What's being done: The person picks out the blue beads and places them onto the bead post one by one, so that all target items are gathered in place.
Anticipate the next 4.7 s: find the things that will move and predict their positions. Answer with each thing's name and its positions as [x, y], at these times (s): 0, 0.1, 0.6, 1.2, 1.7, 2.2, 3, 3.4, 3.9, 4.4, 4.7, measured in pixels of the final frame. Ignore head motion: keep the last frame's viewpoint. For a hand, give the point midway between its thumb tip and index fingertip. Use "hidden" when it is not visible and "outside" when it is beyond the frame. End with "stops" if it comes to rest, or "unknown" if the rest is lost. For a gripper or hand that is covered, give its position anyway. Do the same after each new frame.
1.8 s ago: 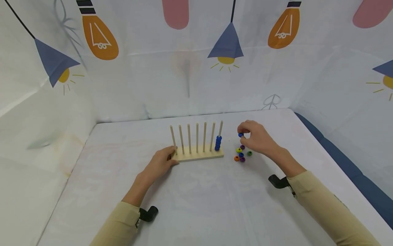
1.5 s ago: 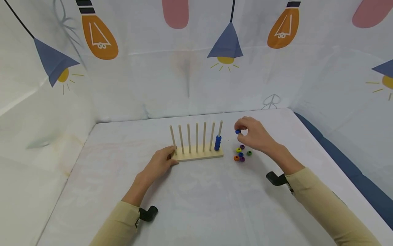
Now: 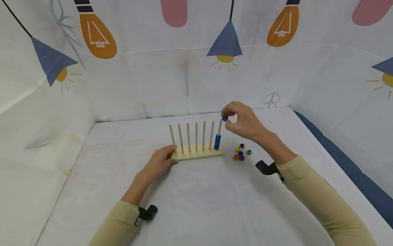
blue bead: [225, 118] [223, 118] [221, 119] [220, 123] [219, 127] [218, 131] stops
right hand: [226, 118] [225, 118] [222, 120] [221, 124] [220, 128] [220, 134] [220, 136] [225, 137] [230, 144] [236, 149] [240, 151]

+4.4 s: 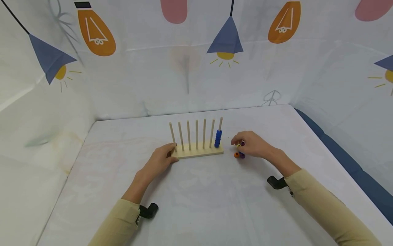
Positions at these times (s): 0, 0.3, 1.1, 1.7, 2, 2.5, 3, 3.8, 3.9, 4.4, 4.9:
blue bead: [241, 153] [241, 153] [241, 153] [241, 152] [240, 152] [240, 151] [241, 146] [237, 137] [237, 135] [235, 128] [231, 120]
right hand: [236, 147] [241, 149] [244, 153] [243, 154] [243, 153] [242, 153] [241, 149] [238, 138] [238, 137] [237, 129] [232, 121]

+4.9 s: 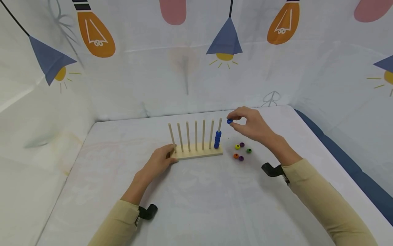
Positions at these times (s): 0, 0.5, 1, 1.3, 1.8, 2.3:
blue bead: [230, 121] [226, 117] [223, 117] [221, 117] [220, 120] hidden
right hand: [231, 122] [227, 118] [224, 117] [222, 117] [221, 121] unknown

